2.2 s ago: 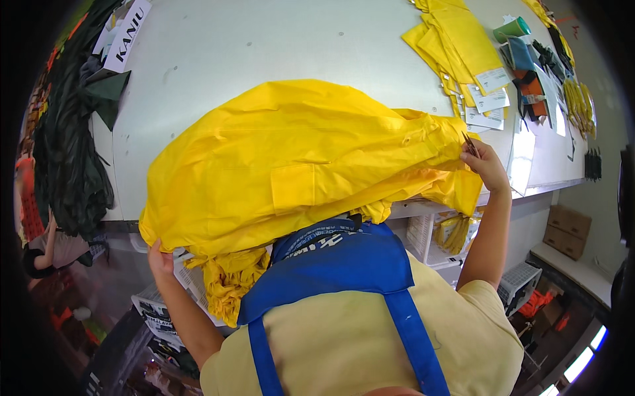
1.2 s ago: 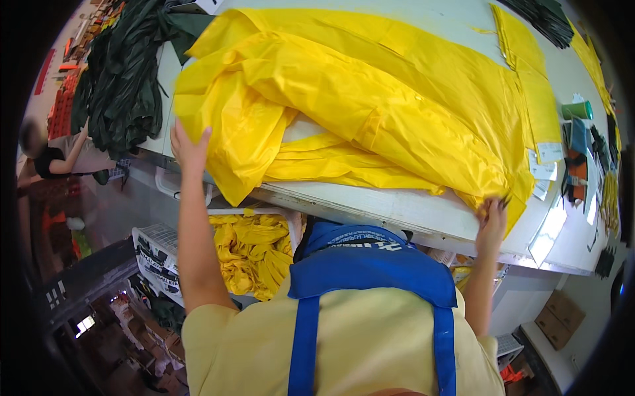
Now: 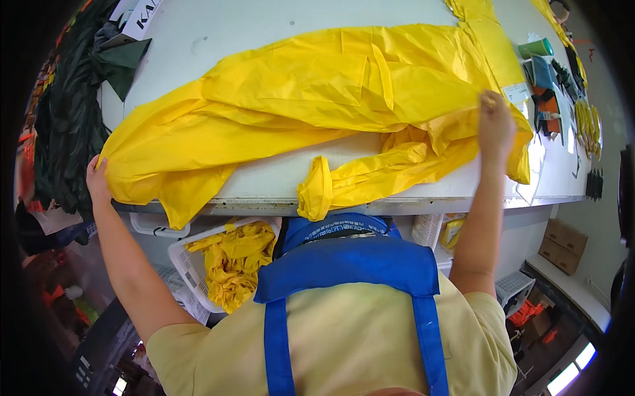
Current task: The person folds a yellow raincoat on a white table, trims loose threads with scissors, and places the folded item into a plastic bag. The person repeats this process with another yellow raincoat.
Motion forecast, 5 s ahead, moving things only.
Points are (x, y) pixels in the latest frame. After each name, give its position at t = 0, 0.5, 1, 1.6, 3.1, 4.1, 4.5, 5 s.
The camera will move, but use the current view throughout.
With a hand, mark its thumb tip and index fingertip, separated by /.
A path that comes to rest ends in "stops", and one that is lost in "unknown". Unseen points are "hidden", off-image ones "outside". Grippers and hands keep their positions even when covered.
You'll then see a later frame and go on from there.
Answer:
yellow raincoat: (332, 94) (306, 89) (335, 94) (312, 114) (323, 116) stops
thread snip scissors: (521, 93) (497, 38) (436, 168) (403, 181) (409, 221) (411, 212) (397, 215) (395, 215)
left hand: (104, 158)/(100, 155) (72, 183)/(72, 176) (113, 135)/(104, 123) (325, 194)/(318, 151) (359, 205)/(362, 211) (365, 212)/(376, 209) (363, 215)/(372, 216) (364, 215)/(371, 218)
right hand: (479, 99)/(483, 94) (482, 44)/(475, 38) (429, 167)/(423, 161) (375, 203)/(368, 179) (392, 212)/(386, 207) (408, 222)/(420, 199) (399, 226)/(408, 209) (397, 224)/(405, 210)

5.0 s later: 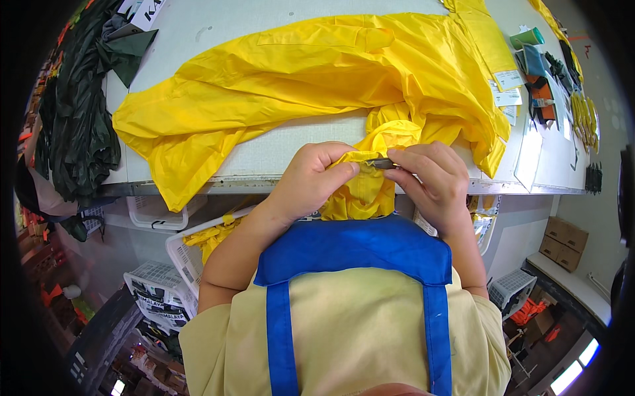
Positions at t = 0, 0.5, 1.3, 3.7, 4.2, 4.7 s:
yellow raincoat: (317, 74) (317, 73) (312, 75) (336, 9) (312, 16) (280, 63)
thread snip scissors: (387, 164) (383, 154) (373, 161) hidden hidden (455, 141)

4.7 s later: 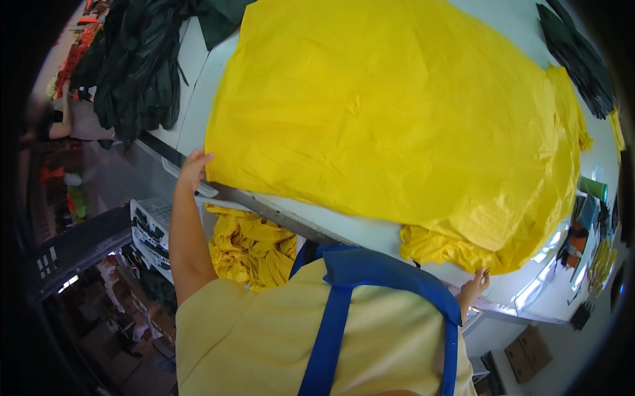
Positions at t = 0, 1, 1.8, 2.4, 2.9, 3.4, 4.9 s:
yellow raincoat: (387, 124) (335, 112) (421, 143) (468, 180) (452, 144) (434, 148) (439, 164)
thread snip scissors: (485, 274) hidden (500, 312) (559, 223) (535, 258) (530, 272) (530, 272)
left hand: (211, 151)/(212, 150) (117, 86)/(123, 81) (318, 173)/(320, 145) (369, 219)/(377, 191) (432, 250)/(453, 232) (442, 276)/(465, 264) (337, 198)/(311, 183)
right hand: (487, 269)/(485, 272) (569, 331)/(568, 326) (493, 312)/(493, 313) (551, 220)/(557, 219) (530, 261)/(537, 262) (450, 286)/(446, 279) (483, 230)/(490, 218)

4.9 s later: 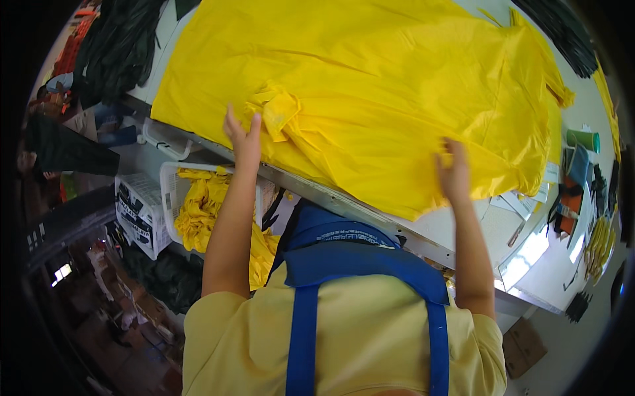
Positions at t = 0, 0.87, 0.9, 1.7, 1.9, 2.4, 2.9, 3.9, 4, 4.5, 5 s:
yellow raincoat: (372, 84) (372, 76) (377, 82) (399, 101) (397, 101) (385, 101) (386, 100) (378, 83) (368, 80) (348, 82) (348, 83)
thread snip scissors: (516, 234) (516, 234) (516, 234) (511, 200) (442, 178) (429, 171) (429, 173) (495, 248) stops
left hand: (258, 113)/(238, 104) (342, 130)/(353, 123) (344, 130)/(355, 123) (413, 150)/(421, 142) (410, 152)/(420, 141) (401, 150)/(419, 160) (404, 152)/(421, 160) (353, 167)/(369, 148) (343, 155)/(351, 139) (274, 125)/(265, 132) (269, 104)/(282, 89)
right hand: (437, 155)/(444, 141) (415, 136)/(419, 127) (426, 141)/(430, 132) (506, 205)/(510, 189) (436, 187)/(455, 164) (428, 187)/(443, 171) (430, 187)/(442, 174) (408, 167)/(378, 142) (367, 172)/(359, 142) (312, 172)/(328, 148) (384, 194)/(371, 176)

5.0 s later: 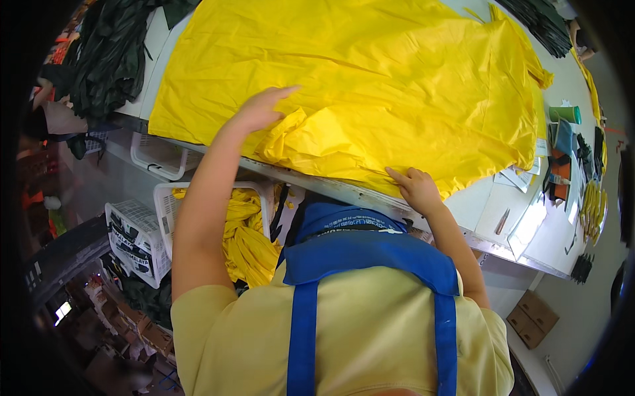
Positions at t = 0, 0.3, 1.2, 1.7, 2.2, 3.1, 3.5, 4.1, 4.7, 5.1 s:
yellow raincoat: (357, 84) (353, 86) (355, 93) (347, 87) (347, 100) (356, 89) (354, 83) (400, 98) (421, 85) (412, 95)
left hand: (285, 109)/(297, 93) (250, 103)/(248, 102) (239, 127)/(235, 125) (195, 134)/(176, 143) (165, 147)/(153, 138) (345, 110)/(351, 86) (242, 25)/(238, 13) (471, 82)/(476, 66) (450, 121)/(463, 113) (457, 50)/(455, 46)
right hand: (403, 185)/(389, 170) (404, 194)/(395, 177) (456, 147)/(472, 139) (461, 198)/(467, 183) (460, 222)/(461, 212) (447, 138)/(451, 124) (445, 142)/(448, 128) (504, 36)/(511, 48) (485, 110)/(489, 94) (515, 131)/(517, 122)

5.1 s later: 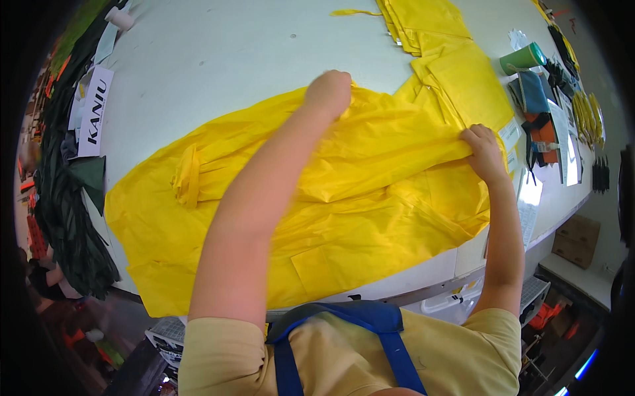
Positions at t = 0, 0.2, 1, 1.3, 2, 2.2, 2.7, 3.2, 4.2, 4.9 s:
yellow raincoat: (317, 193) (318, 189) (232, 243) (234, 248) (261, 212) (248, 214) (247, 211) (251, 211) (301, 260) (302, 248)
left hand: (348, 89)/(344, 83) (338, 72)/(341, 77) (222, 257)/(202, 246) (242, 262)/(235, 255) (173, 191)/(169, 187) (155, 192)/(150, 191) (163, 185)/(165, 188) (167, 144)/(160, 141) (255, 290)/(236, 273) (258, 286)/(241, 270)
right hand: (467, 151)/(466, 141) (475, 162)/(474, 161) (236, 238)/(231, 201) (269, 229)/(267, 212) (361, 115)/(367, 87) (362, 108)/(363, 85) (340, 91)/(337, 71) (356, 84)/(343, 64) (453, 206)/(445, 197) (403, 192)/(396, 158)

